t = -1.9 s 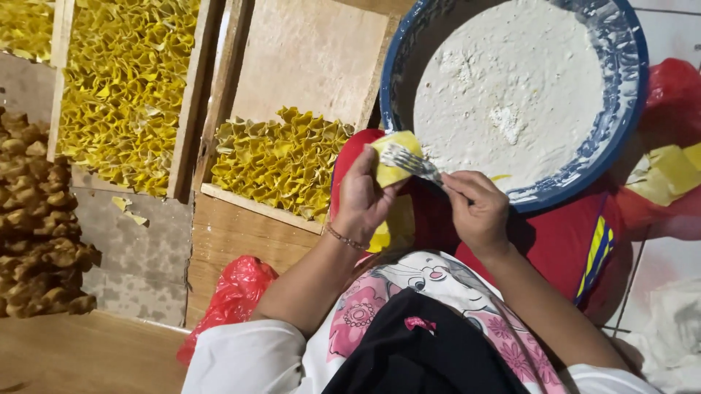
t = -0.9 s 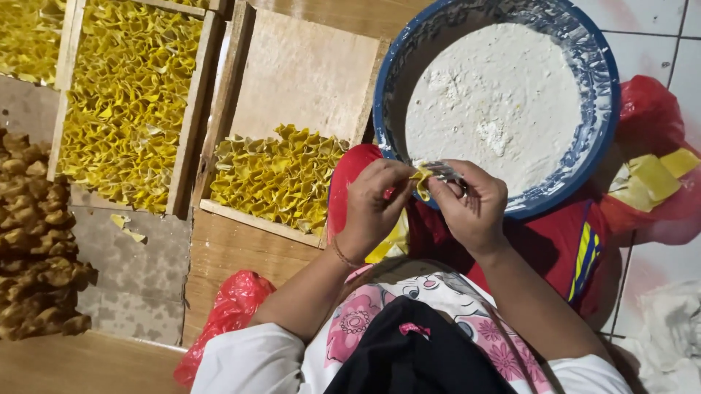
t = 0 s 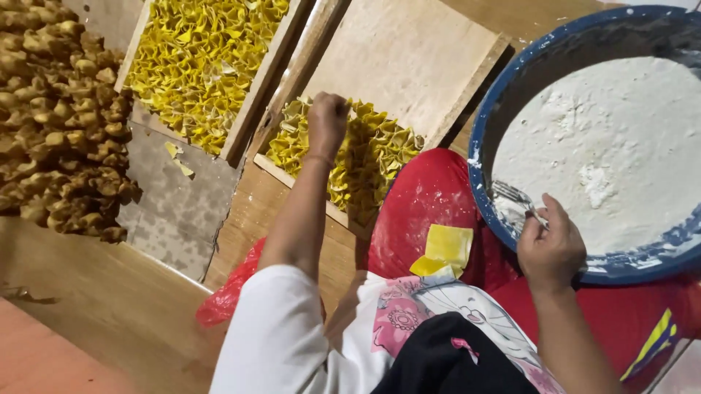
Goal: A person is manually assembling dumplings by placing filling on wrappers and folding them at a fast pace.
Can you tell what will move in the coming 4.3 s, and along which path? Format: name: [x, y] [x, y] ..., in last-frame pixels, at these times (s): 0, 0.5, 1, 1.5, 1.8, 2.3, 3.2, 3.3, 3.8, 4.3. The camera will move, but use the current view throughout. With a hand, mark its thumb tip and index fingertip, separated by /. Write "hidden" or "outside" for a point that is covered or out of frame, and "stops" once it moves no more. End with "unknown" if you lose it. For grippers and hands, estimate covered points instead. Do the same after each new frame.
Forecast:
metal fork: [526, 206] [524, 206] [546, 209] [540, 206] [537, 204] [545, 218] [601, 217] [613, 229] [576, 214] [553, 200]
yellow dumpling wrapper: [448, 244] [448, 244] [449, 234] [454, 231] [428, 208] [449, 191] [526, 196] [530, 207] [532, 213] [481, 197]
left hand: [346, 104]/[348, 110] [351, 110]/[351, 111] [461, 255]/[469, 245] [469, 260]/[472, 245] [420, 201]/[427, 194] [452, 191]/[449, 195] [527, 248]/[532, 188] [521, 227]/[529, 203] [548, 223]/[554, 218] [477, 222]/[486, 209]
right hand: [544, 221]/[549, 196] [542, 215]/[546, 193] [572, 223]/[558, 218] [560, 236]/[553, 239] [559, 224]/[547, 220] [562, 237]/[555, 227] [563, 216]/[571, 213] [567, 223]/[575, 222] [554, 228]/[589, 204] [532, 218]/[557, 197]

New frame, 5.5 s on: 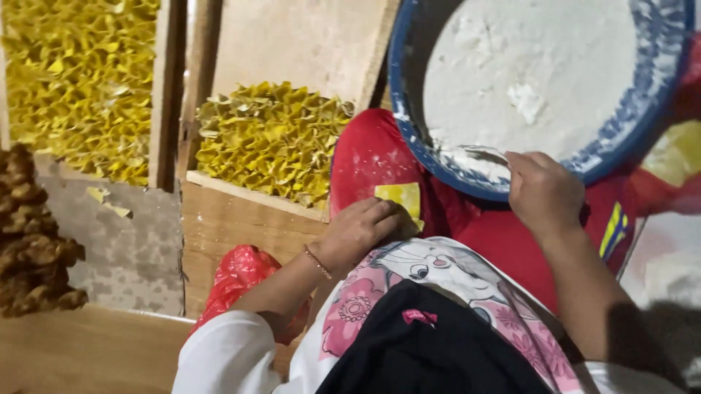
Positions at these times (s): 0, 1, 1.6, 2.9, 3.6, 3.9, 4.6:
metal fork: [490, 154] [489, 169] [494, 160] [468, 158] [448, 178] [461, 176] [450, 173]
yellow dumpling wrapper: [399, 200] [382, 186] [376, 170] [411, 187] [428, 167] [402, 149] [425, 166]
left hand: [392, 233]/[405, 218] [370, 189]/[375, 174] [372, 173]/[375, 170] [395, 175]/[401, 169] [403, 164]/[417, 164] [377, 155]/[387, 163] [400, 159]/[413, 160]
right hand: [519, 166]/[510, 155] [514, 180]/[504, 185] [514, 175]/[511, 166] [459, 183]/[469, 173] [466, 188]/[464, 184] [480, 189]/[476, 183] [453, 174]/[459, 170]

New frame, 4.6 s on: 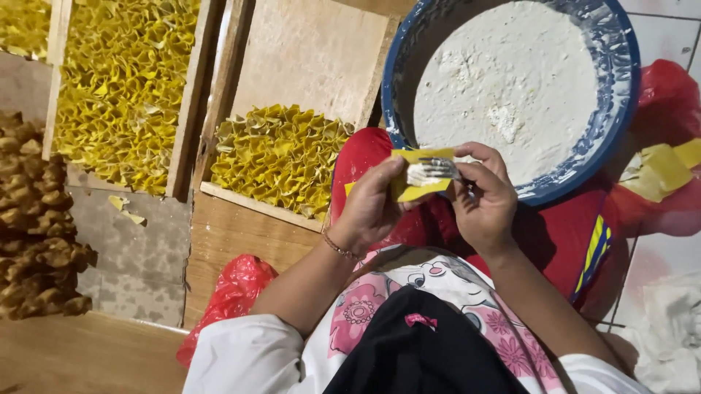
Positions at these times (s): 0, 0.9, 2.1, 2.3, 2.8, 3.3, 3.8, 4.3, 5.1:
metal fork: [442, 171] [476, 162] [501, 156] [472, 164] [475, 173] [463, 164] [455, 164] [427, 156] [460, 148]
yellow dumpling wrapper: [424, 174] [440, 183] [252, 105] hidden hidden hidden hidden hidden hidden
yellow dumpling wrapper: [350, 192] [350, 192] [350, 192] [350, 192] [350, 192] [362, 181] [364, 166] [408, 151] [371, 146]
left hand: [398, 159]/[410, 162] [431, 184]/[436, 171] [253, 110]/[254, 104] [267, 111]/[273, 94] [401, 220]/[403, 213] [366, 199]/[368, 191] [356, 160]/[356, 156] [379, 142]/[398, 145] [349, 133]/[358, 143]
right hand: [446, 172]/[450, 167] [451, 180]/[474, 160] [485, 175]/[497, 158] [492, 179]/[487, 166] [495, 186]/[489, 174] [492, 172]/[483, 172] [475, 172]/[466, 173] [441, 169]/[439, 162] [486, 159]/[482, 156]

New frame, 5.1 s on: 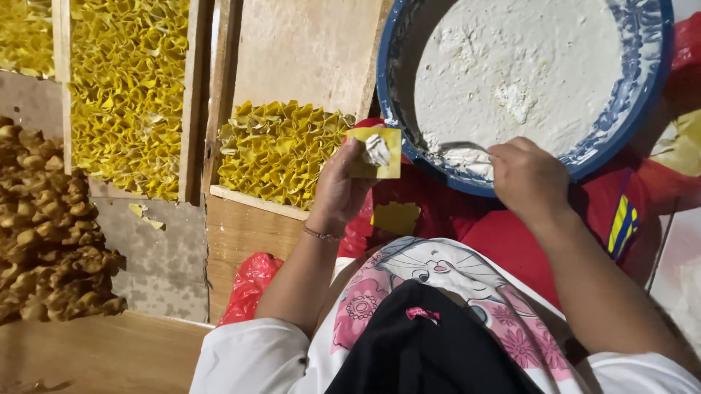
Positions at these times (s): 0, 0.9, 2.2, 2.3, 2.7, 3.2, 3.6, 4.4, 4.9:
metal fork: [469, 147] [462, 149] [473, 149] [471, 148] [449, 163] [452, 169] [452, 164] [517, 156] outside
yellow dumpling wrapper: [375, 152] [406, 175] [435, 182] [434, 186] [310, 139] hidden hidden hidden hidden
left hand: [351, 141]/[361, 150] [381, 141]/[393, 162] [421, 189]/[427, 163] [422, 202]/[430, 190] [308, 142]/[308, 145] [233, 112]/[237, 112] [230, 106]/[241, 104] [401, 238]/[404, 228] [412, 219]/[414, 214]
right hand: [497, 157]/[493, 154] [486, 153]/[481, 149] [445, 175]/[456, 150] [445, 180]/[456, 153] [460, 171]/[459, 151] [469, 175]/[461, 156] [463, 169]/[457, 153] [517, 169]/[530, 166] outside

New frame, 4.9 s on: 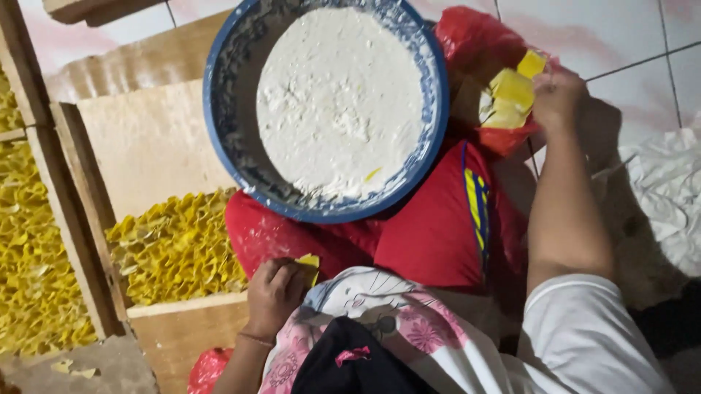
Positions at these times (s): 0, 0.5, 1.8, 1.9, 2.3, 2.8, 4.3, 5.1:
metal fork: [551, 66] [499, 51] hidden hidden [260, 251] [268, 243] [293, 250] [300, 237]
stack of yellow wrappers: [513, 90] hidden [481, 99] [398, 167] [273, 284] [274, 289] [197, 330] [171, 350]
left hand: [302, 274]/[301, 269] [305, 269]/[298, 264] [291, 273]/[292, 265] [277, 276]/[274, 265] [210, 292]/[200, 303] [195, 291]/[190, 301] [271, 298]/[272, 295] [218, 312]/[226, 312]
right hand: [543, 80]/[547, 71] [493, 83]/[500, 67] [494, 127]/[507, 86] [411, 194]/[426, 143] [288, 282]/[286, 253] [293, 280]/[291, 251] [292, 281]/[294, 276] [308, 267]/[305, 265]

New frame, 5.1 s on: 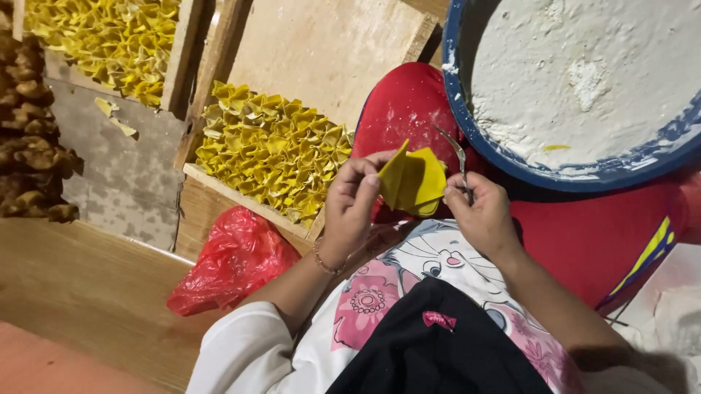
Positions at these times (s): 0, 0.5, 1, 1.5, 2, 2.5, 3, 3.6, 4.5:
metal fork: [460, 160] [488, 128] [483, 139] [539, 135] [511, 137] [509, 134] [500, 137] [499, 131] [531, 130]
stack of yellow wrappers: [414, 181] [440, 201] [479, 198] stops
yellow dumpling wrapper: hidden [428, 152] [451, 159] [464, 157] [458, 153] [449, 150] [447, 151] [452, 159] [373, 113]
left hand: [378, 174]/[381, 179] [397, 139]/[394, 126] [437, 171]/[438, 167] [358, 126]/[363, 127] [464, 175]/[468, 167] [461, 175]/[457, 175] [450, 171]/[451, 172] [451, 183]/[451, 147] [347, 107]/[357, 105]
right hand: [446, 193]/[442, 188] [443, 173]/[455, 172] [451, 170]/[448, 168] [513, 163]/[502, 162] [481, 162]/[478, 163] [466, 162]/[461, 168] [455, 173]/[460, 173] [455, 169]/[457, 160] [530, 167]/[517, 146]

